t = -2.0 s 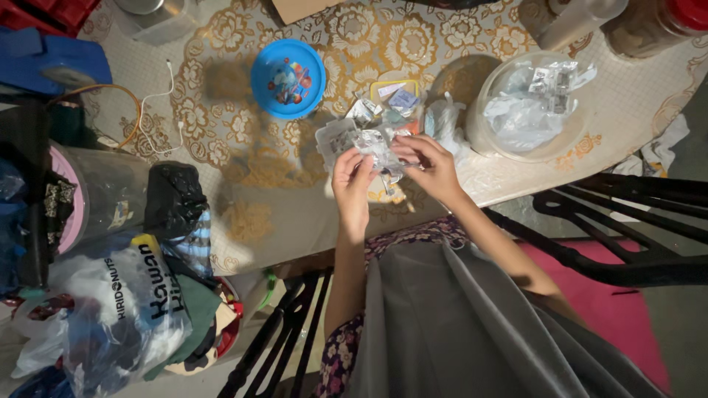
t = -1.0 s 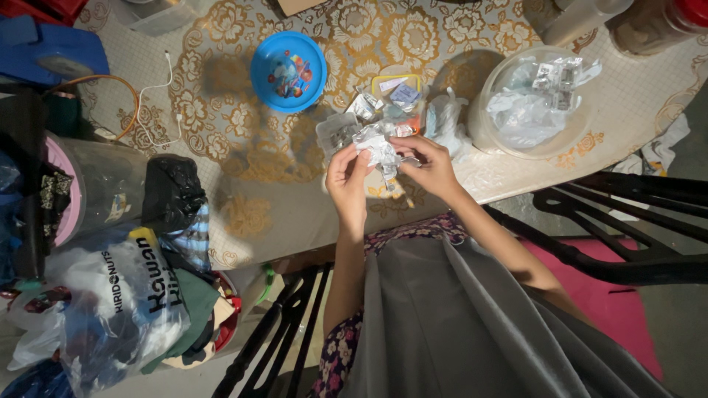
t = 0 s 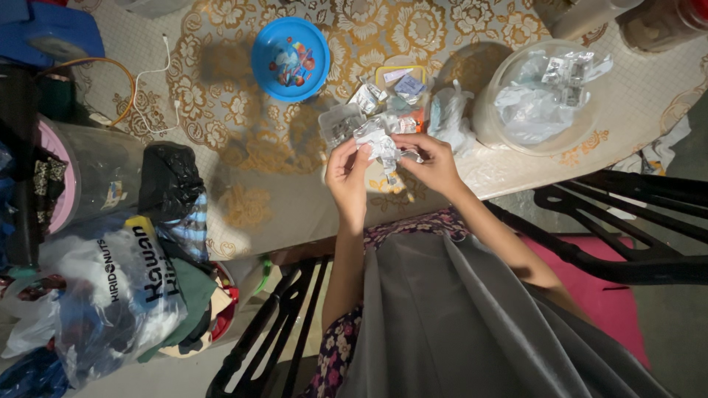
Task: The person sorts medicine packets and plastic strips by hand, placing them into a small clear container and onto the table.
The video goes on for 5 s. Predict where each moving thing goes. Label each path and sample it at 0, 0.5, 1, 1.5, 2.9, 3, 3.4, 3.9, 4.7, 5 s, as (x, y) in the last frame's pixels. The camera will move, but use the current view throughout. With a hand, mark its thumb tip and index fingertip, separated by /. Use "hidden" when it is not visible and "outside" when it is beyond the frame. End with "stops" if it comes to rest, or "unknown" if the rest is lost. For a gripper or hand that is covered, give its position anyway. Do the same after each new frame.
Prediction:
crumpled silver medicine strip: (377, 143) (375, 137) (345, 128) hidden hidden hidden hidden hidden hidden hidden
small silver blister strip: hidden hidden hidden hidden hidden hidden (388, 132) (404, 133) (377, 122) (339, 134)
left hand: (365, 149)/(357, 138) (363, 146)/(353, 136) (337, 154)/(314, 133) (369, 157)/(354, 134) (358, 156)/(360, 135) (357, 157)/(359, 135) (390, 147)/(377, 124) (393, 152)/(395, 143) (352, 144)/(342, 132) (322, 157)/(320, 143)
right hand: (401, 159)/(397, 135) (394, 157)/(388, 134) (351, 154)/(348, 125) (395, 163)/(392, 144) (388, 164)/(383, 161) (389, 160)/(385, 154) (406, 136)/(401, 125) (414, 125)/(418, 106) (398, 117)/(402, 103) (353, 134)/(344, 126)

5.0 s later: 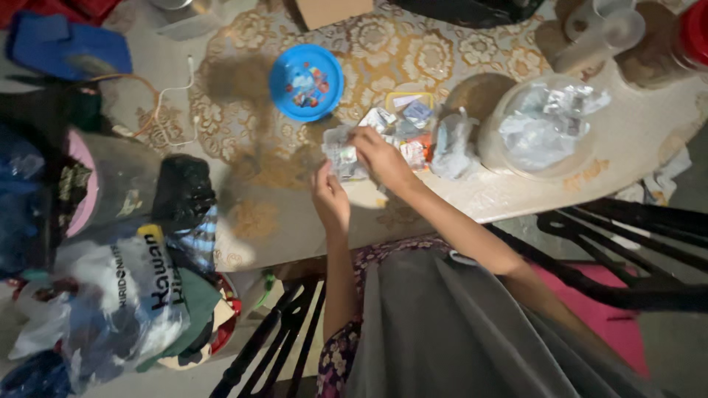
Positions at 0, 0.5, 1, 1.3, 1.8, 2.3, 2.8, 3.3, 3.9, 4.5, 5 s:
blue foil medicine strip: hidden hidden hidden (396, 162) (396, 163) (401, 161) (357, 156) hidden hidden hidden hidden
left hand: (331, 176)/(329, 162) (375, 172)/(371, 156) (392, 174)/(393, 158) (390, 175)/(389, 159) (396, 167)/(383, 150) (389, 171)/(382, 160) (343, 172)/(333, 161) (357, 172)/(355, 160) (339, 170)/(329, 158) (372, 159)/(368, 143) (384, 157)/(382, 148)
right hand: (362, 154)/(353, 146) (401, 142)/(392, 136) (407, 189)/(400, 181) (415, 178)/(403, 172) (409, 172)/(408, 164) (414, 153)/(413, 147) (363, 154)/(362, 137) (395, 141)/(399, 124) (393, 183)/(381, 172) (413, 147)/(412, 137) (407, 149)/(410, 142)

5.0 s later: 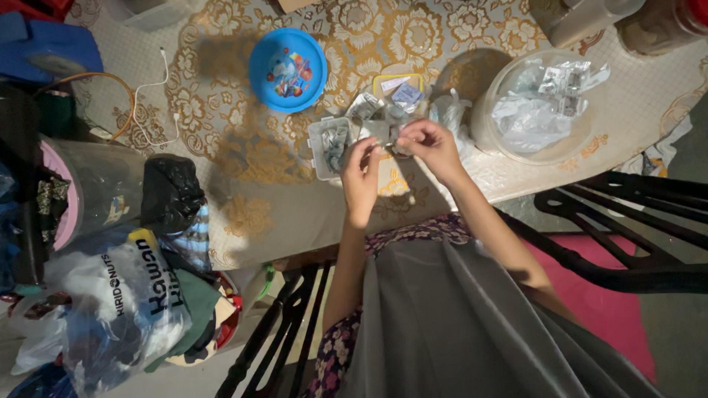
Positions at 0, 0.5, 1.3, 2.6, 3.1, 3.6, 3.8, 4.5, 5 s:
small white printed medicine packet: (387, 145) (373, 152) hidden hidden hidden hidden hidden hidden hidden
white blister pack with red print: hidden hidden hidden (394, 145) (397, 148) (397, 149) (393, 150) (337, 158) (338, 149)
left hand: (376, 152)/(373, 142) (354, 153)/(356, 144) (340, 165)/(339, 154) (390, 151)/(380, 135) (384, 154)/(381, 143) (384, 157)/(379, 145) (382, 159)/(376, 146) (352, 185)/(353, 183) (402, 174)/(406, 164)
right hand: (400, 141)/(402, 134) (392, 159)/(387, 156) (381, 144)/(372, 135) (410, 150)/(414, 135) (413, 153)/(415, 133) (412, 153)/(414, 133) (408, 152)/(409, 132) (341, 173)/(335, 167) (405, 154)/(400, 140)

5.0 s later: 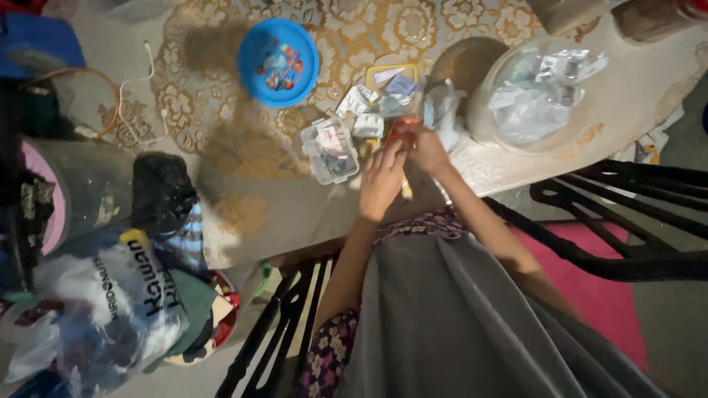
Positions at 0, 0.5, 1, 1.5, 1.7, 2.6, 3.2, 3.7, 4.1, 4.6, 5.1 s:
small clear plastic container: (330, 150) (330, 150) (330, 150) (330, 150) (330, 150) (323, 143) (319, 138) (331, 139) (322, 141) stops
orange medicine strip: (403, 133) (403, 136) (403, 142) (406, 137) (404, 134) (333, 138) (323, 137) (341, 145) (327, 150) stops
white and purple blister pack: (368, 126) (368, 126) (368, 126) (368, 126) (368, 126) (368, 126) (368, 126) (365, 126) (363, 126) (377, 132) (386, 129)
left hand: (398, 163)/(401, 152) (386, 161)/(387, 147) (401, 152)/(384, 130) (388, 162)/(386, 160) (383, 169)/(385, 162) (335, 153)/(304, 140) (329, 154)/(327, 145) (346, 150)/(343, 132) (357, 144)/(353, 130) (359, 148)/(359, 135) (389, 148)/(366, 125)
right hand: (400, 142)/(396, 128) (396, 165)/(393, 152) (416, 129)/(411, 123) (427, 113)/(427, 106) (427, 110)/(428, 93) (356, 162)/(357, 129) (340, 164)/(336, 145) (370, 148)/(362, 138) (374, 155)/(365, 139) (390, 152)/(391, 143) (410, 130)/(405, 126)

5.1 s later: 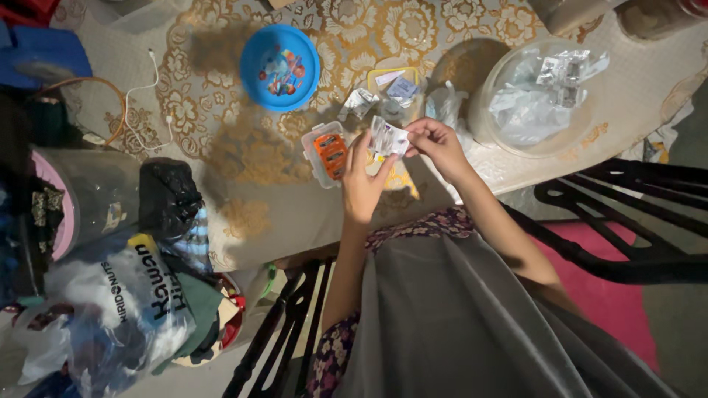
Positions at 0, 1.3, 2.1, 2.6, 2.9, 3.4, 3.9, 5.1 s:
white and purple blister pack: (388, 137) (327, 143) stops
yellow and white medicine strip: (381, 146) (381, 146) (384, 146) (391, 146) (387, 150) (400, 149) (399, 150) (396, 155)
left hand: (391, 156)/(368, 133) (319, 165)/(311, 149) (371, 158)/(366, 139) (378, 163)/(372, 143) (380, 163)/(374, 145) (400, 169)/(388, 147) (393, 168)/(379, 151) (381, 170)/(377, 174)
right hand: (412, 136)/(407, 132) (336, 163)/(332, 156) (391, 160)/(393, 147) (390, 168)/(384, 155) (395, 152)/(395, 147) (407, 136)/(401, 134) (407, 134)/(401, 130) (414, 124)/(408, 123)

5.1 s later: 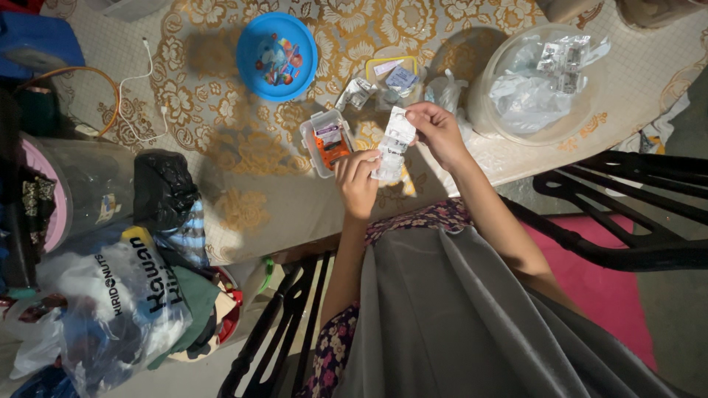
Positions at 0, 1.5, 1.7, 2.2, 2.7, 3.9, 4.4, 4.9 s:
yellow and white medicine strip: (394, 145) (328, 132) (328, 137) (334, 131) stops
lavender printed medicine strip: (400, 78) (400, 78) (400, 78) (402, 84) (393, 80) (410, 95) (383, 135) (390, 143)
left hand: (378, 161)/(375, 164) (331, 159)/(331, 144) (334, 155)/(331, 138) (401, 135)/(404, 115) (402, 126)/(405, 111) (386, 130)/(374, 117) (382, 137)/(383, 121) (388, 143)/(393, 130)
right hand: (411, 115)/(406, 114) (338, 166)/(335, 155) (349, 155)/(346, 147) (409, 104)/(407, 82) (406, 97)/(410, 87) (438, 98)/(444, 88) (412, 134)/(410, 124) (409, 137)/(402, 121)

